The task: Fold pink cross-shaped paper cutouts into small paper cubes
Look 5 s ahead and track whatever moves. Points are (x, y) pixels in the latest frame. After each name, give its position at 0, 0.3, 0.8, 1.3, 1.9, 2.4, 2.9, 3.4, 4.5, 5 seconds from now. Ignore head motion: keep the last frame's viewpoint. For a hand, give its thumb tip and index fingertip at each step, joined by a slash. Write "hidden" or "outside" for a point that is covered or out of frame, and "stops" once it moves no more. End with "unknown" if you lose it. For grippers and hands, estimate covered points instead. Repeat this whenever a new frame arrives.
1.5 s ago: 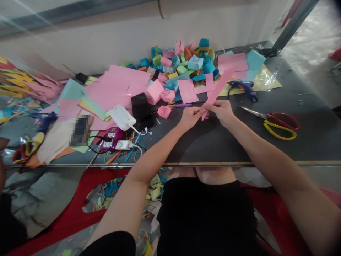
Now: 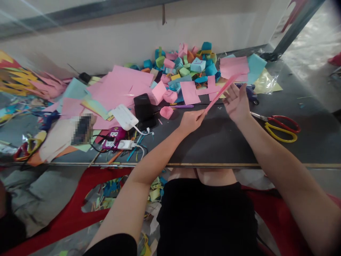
long pink paper strip: (218, 97) (224, 97) (202, 118) (202, 117) (200, 116) (200, 116) (201, 117) (202, 118) (194, 100) (198, 107)
left hand: (206, 111)/(206, 113) (199, 110)/(203, 104) (193, 94)/(198, 99) (198, 96)/(198, 105) (193, 99)/(189, 102) (189, 94)/(186, 99) (195, 99)/(190, 107) (200, 104)/(196, 107) (208, 108)/(205, 109) (199, 99)/(201, 108)
right hand: (243, 80)/(226, 81) (209, 99)/(208, 97) (197, 114)/(196, 124) (197, 116)/(196, 125) (196, 117)/(196, 126) (196, 117)/(197, 127) (196, 116)/(196, 126) (197, 130)/(199, 130) (196, 115)/(193, 124) (195, 115)/(192, 126)

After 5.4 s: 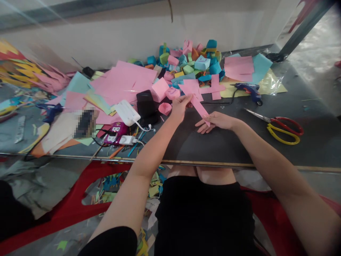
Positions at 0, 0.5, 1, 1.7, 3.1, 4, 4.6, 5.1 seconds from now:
long pink paper strip: (197, 105) (202, 99) (204, 98) (208, 100) (214, 104) (209, 101) (206, 110) (207, 108)
left hand: (193, 92)/(193, 98) (203, 98)/(198, 107) (205, 104)/(200, 111) (214, 114)/(209, 117) (214, 118)/(207, 119) (200, 107)/(201, 106) (203, 112)/(204, 113) (201, 108)/(201, 110)
right hand: (198, 116)/(194, 126) (198, 112)/(193, 121) (204, 104)/(204, 106) (205, 105)/(211, 110) (222, 89)/(226, 99) (212, 106)/(214, 102) (209, 112)/(207, 110) (218, 108)/(216, 103)

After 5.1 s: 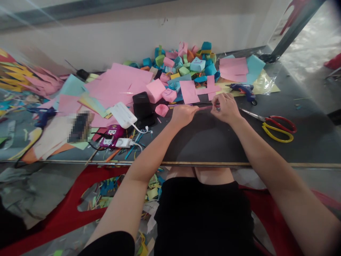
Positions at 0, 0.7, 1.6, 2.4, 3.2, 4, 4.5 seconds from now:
long pink paper strip: (204, 108) (208, 105) (214, 105) (209, 102) (205, 105) (201, 126) (201, 127)
left hand: (197, 109)/(198, 111) (196, 107)/(196, 108) (201, 109)/(198, 117) (201, 106)/(199, 112) (197, 100)/(199, 103) (202, 101)/(201, 104) (201, 99)/(197, 106)
right hand: (214, 108)/(212, 104) (224, 102)/(222, 96) (207, 111)/(202, 104) (222, 88)/(208, 94) (210, 96)/(212, 104) (198, 107)/(201, 114) (198, 108)/(201, 115)

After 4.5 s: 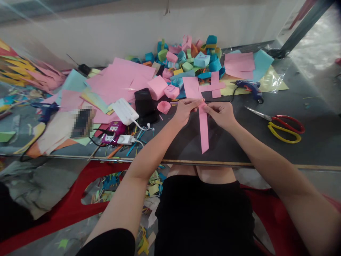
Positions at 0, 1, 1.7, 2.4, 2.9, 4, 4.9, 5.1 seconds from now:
long pink paper strip: (204, 126) (202, 126) (206, 117) (217, 106) (204, 104) (215, 117) (215, 122) (215, 122)
left hand: (205, 97)/(200, 104) (206, 99)/(202, 104) (214, 108)/(206, 114) (214, 118)/(212, 115) (205, 100)/(205, 102) (204, 98)/(201, 101) (212, 107)/(204, 108) (213, 108)/(204, 110)
right hand: (202, 106)/(204, 114) (200, 107)/(203, 114) (210, 99)/(212, 108) (230, 86)/(225, 95) (207, 110)/(202, 103) (205, 107)/(209, 114) (210, 99)/(213, 112) (206, 104)/(208, 109)

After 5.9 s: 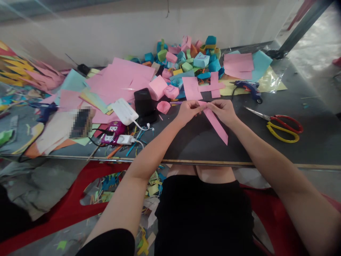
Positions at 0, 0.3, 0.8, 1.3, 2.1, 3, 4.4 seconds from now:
long pink paper strip: (214, 120) (214, 120) (215, 124) (213, 125) (212, 124) (207, 121) (199, 105)
left hand: (211, 105)/(202, 110) (212, 105)/(201, 110) (212, 103)/(200, 111) (207, 98)/(202, 110) (207, 101)/(201, 107) (204, 97)/(198, 108) (202, 95)/(204, 102)
right hand: (205, 103)/(209, 111) (204, 105)/(207, 109) (205, 104)/(212, 112) (203, 106)/(211, 112) (204, 106)/(208, 111) (199, 113)/(205, 117) (201, 109)/(202, 111)

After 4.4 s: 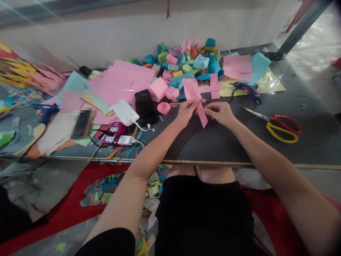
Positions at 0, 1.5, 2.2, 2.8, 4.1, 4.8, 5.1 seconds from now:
long pink paper strip: (199, 106) (190, 100) (194, 96) (203, 89) (198, 89) (200, 88) (204, 88)
left hand: (202, 96)/(203, 103) (208, 104)/(203, 105) (208, 103)/(202, 107) (208, 103)/(202, 109) (211, 104)/(205, 112) (211, 107)/(202, 114) (209, 108)/(205, 112)
right hand: (201, 109)/(202, 112) (207, 104)/(206, 103) (205, 106)/(201, 107) (206, 104)/(205, 98) (205, 105)/(205, 103) (205, 103)/(206, 106) (205, 105)/(204, 108)

